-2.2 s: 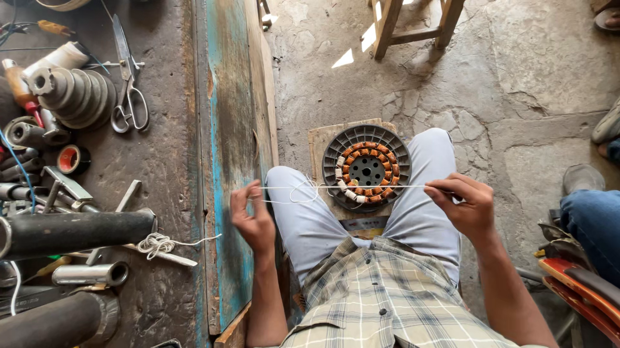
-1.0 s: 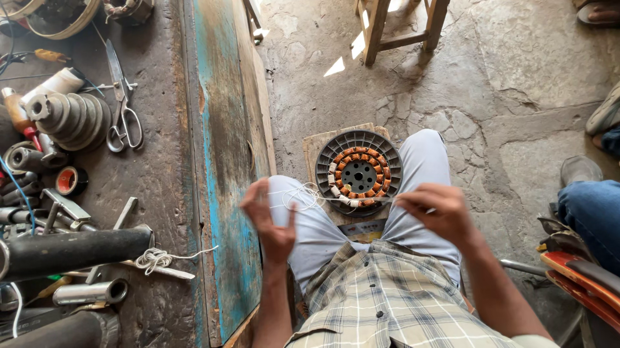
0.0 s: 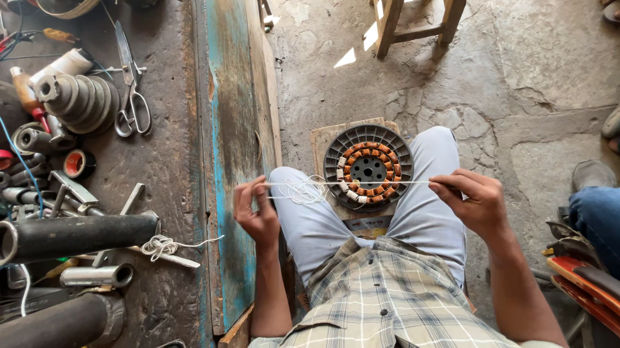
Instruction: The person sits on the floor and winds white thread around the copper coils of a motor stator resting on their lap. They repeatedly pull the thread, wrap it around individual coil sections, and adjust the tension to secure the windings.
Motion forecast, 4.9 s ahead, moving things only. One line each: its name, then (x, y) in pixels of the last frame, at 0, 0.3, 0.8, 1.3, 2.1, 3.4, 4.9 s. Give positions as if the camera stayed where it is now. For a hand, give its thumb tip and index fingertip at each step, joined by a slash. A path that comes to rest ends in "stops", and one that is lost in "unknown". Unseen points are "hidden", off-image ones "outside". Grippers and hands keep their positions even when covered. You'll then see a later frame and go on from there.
left hand: (272, 183)/(274, 181) (355, 213)/(355, 199) (366, 222)/(366, 216) (297, 225)/(307, 228) (361, 227)/(360, 211) (363, 234)/(364, 232) (367, 221)/(361, 218)
right hand: (423, 188)/(423, 182) (385, 210)/(385, 200) (380, 219)/(381, 211) (413, 194)/(412, 186) (388, 236)/(382, 228) (385, 223)/(386, 213) (398, 216)/(409, 216)

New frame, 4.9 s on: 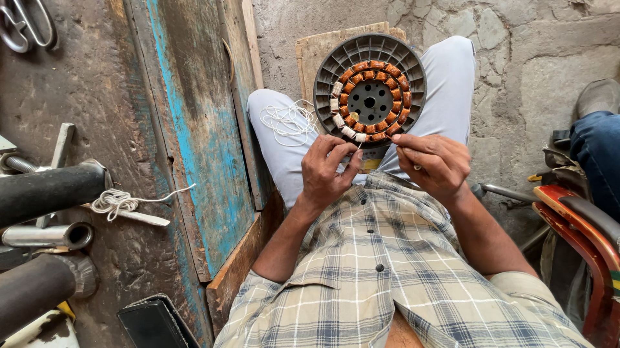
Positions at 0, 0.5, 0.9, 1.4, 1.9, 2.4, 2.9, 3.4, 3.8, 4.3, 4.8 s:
white binding thread: (293, 120) (292, 120) (293, 120) (292, 120) (293, 121) (362, 165) (354, 145) (355, 150) (407, 131) (426, 123) (429, 126)
left hand: (360, 152)/(353, 150) (355, 150)/(350, 147) (353, 146)/(348, 143) (369, 155)/(367, 146) (375, 170)/(374, 160) (391, 192)/(393, 177) (363, 180)/(378, 167) (339, 154)/(359, 160) (344, 153)/(356, 157) (350, 156)/(360, 158) (350, 156)/(359, 158)
right hand: (394, 149)/(408, 150) (387, 116)/(395, 113) (382, 110)/(387, 105) (377, 122)/(379, 112) (391, 153)/(395, 146) (366, 215)/(366, 202) (456, 175)/(442, 172) (412, 151)/(415, 124) (554, 73)/(568, 58) (535, 77)/(544, 65) (581, 70)/(576, 63)

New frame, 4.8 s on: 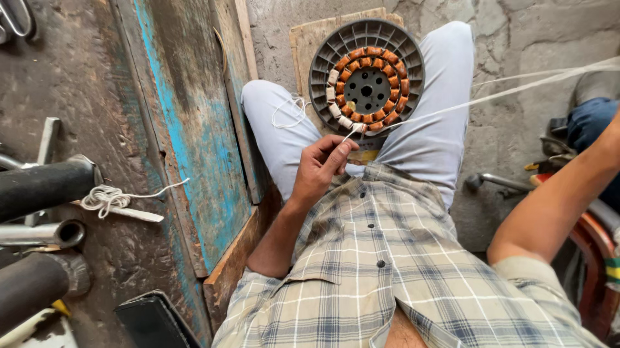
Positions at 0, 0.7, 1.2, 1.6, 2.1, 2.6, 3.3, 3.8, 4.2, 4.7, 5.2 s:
white binding thread: (426, 116) (422, 120) (446, 120) (455, 102) (415, 124) (413, 118) (371, 160) (360, 164) (359, 165) (346, 184) (347, 180)
left hand: (347, 148)/(356, 150) (352, 152)/(360, 152) (346, 146)/(355, 148) (349, 147)/(358, 149) (341, 151)/(351, 145) (356, 144)/(353, 132) (357, 139)/(360, 125) (362, 140)/(370, 127) (353, 137)/(362, 124) (359, 137)/(364, 126) (364, 138)/(365, 129)
right hand: (580, 58)/(575, 50) (487, 95)/(497, 71) (532, 66)/(541, 55) (537, 92)/(535, 85) (510, 124)/(477, 128) (459, 102)/(477, 86) (387, 184)/(376, 174) (373, 208)/(349, 199) (366, 213)/(349, 205) (352, 215)/(339, 207) (349, 217)/(337, 209)

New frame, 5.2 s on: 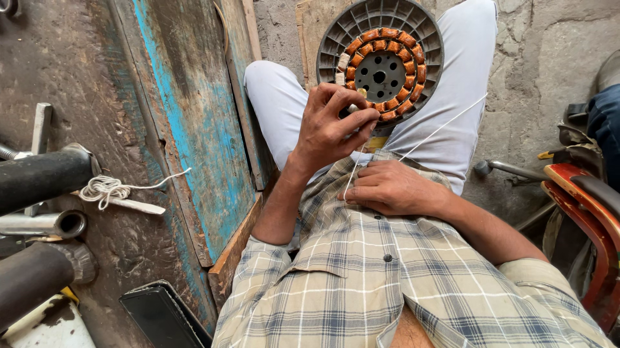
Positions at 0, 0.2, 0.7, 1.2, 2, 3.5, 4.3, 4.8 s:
white binding thread: (355, 167) (361, 152) (362, 139) (368, 130) (366, 129) (385, 117) (382, 125) (375, 137)
left hand: (374, 123)/(375, 114) (367, 121)/(371, 110) (378, 122)/(379, 113) (378, 120)/(374, 112) (375, 119)/(374, 110) (356, 116)/(363, 112) (341, 132)/(347, 128) (360, 156)/(351, 132)
right hand: (355, 204)/(343, 197) (356, 202)/(343, 197) (354, 190)/(351, 193) (372, 176)/(365, 183) (355, 193)/(355, 193) (417, 116)/(417, 116) (440, 118)/(439, 114) (417, 145)/(419, 135)

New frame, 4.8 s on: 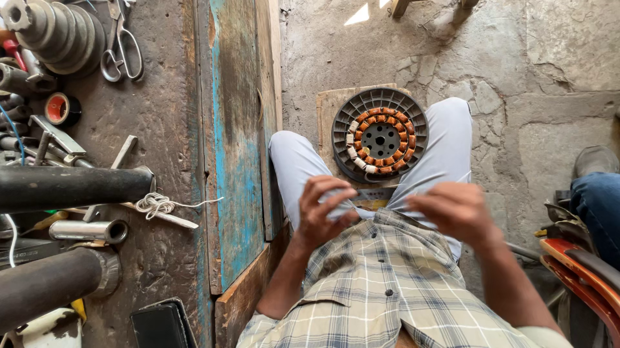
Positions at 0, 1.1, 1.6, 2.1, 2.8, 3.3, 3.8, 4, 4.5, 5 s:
white binding thread: (378, 198) (357, 154) (352, 160) (356, 181) (338, 155) (337, 151) (344, 166) (334, 157) (334, 161) (355, 187)
left hand: (364, 214)/(356, 192) (290, 156)/(286, 150) (285, 152)/(285, 151) (327, 168)/(328, 169) (302, 158)/(292, 147) (275, 146)/(275, 142) (299, 164)/(304, 167) (312, 166)/(300, 148) (263, 153)/(268, 154) (340, 189)/(346, 186)
right hand: (415, 208)/(417, 200) (452, 163)/(455, 159) (432, 171)/(434, 164) (412, 179)/(415, 172) (425, 177)/(429, 171) (439, 167)/(443, 161) (420, 178)/(424, 171) (408, 184)/(412, 178) (434, 175)/(437, 169) (394, 196)/(397, 187)

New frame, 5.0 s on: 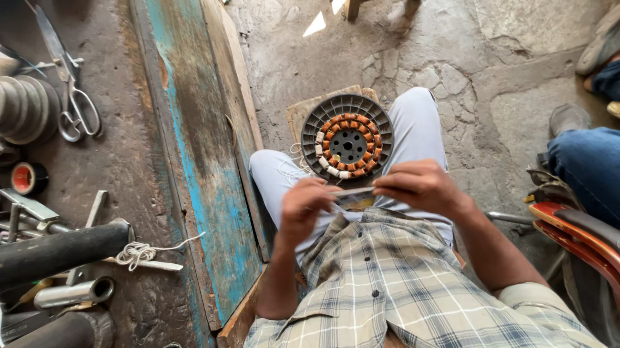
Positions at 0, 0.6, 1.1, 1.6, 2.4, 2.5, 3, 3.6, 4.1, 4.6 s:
white binding thread: (339, 191) (336, 202) (345, 223) (299, 169) stops
left hand: (325, 197)/(330, 192) (271, 240)/(285, 238) (343, 234)/(342, 227) (360, 202)/(358, 187) (358, 202)/(358, 198) (354, 197)/(354, 193) (351, 194)/(349, 190) (352, 190)/(339, 188) (347, 189)/(344, 190) (349, 191)/(347, 193)
right hand: (378, 193)/(379, 184) (451, 134)/(453, 128) (524, 105)/(522, 95) (375, 200)/(367, 193) (378, 200)/(374, 182) (365, 199)/(362, 186) (373, 191)/(372, 182) (378, 182)/(390, 183) (386, 164)/(394, 163) (382, 161)/(396, 164)

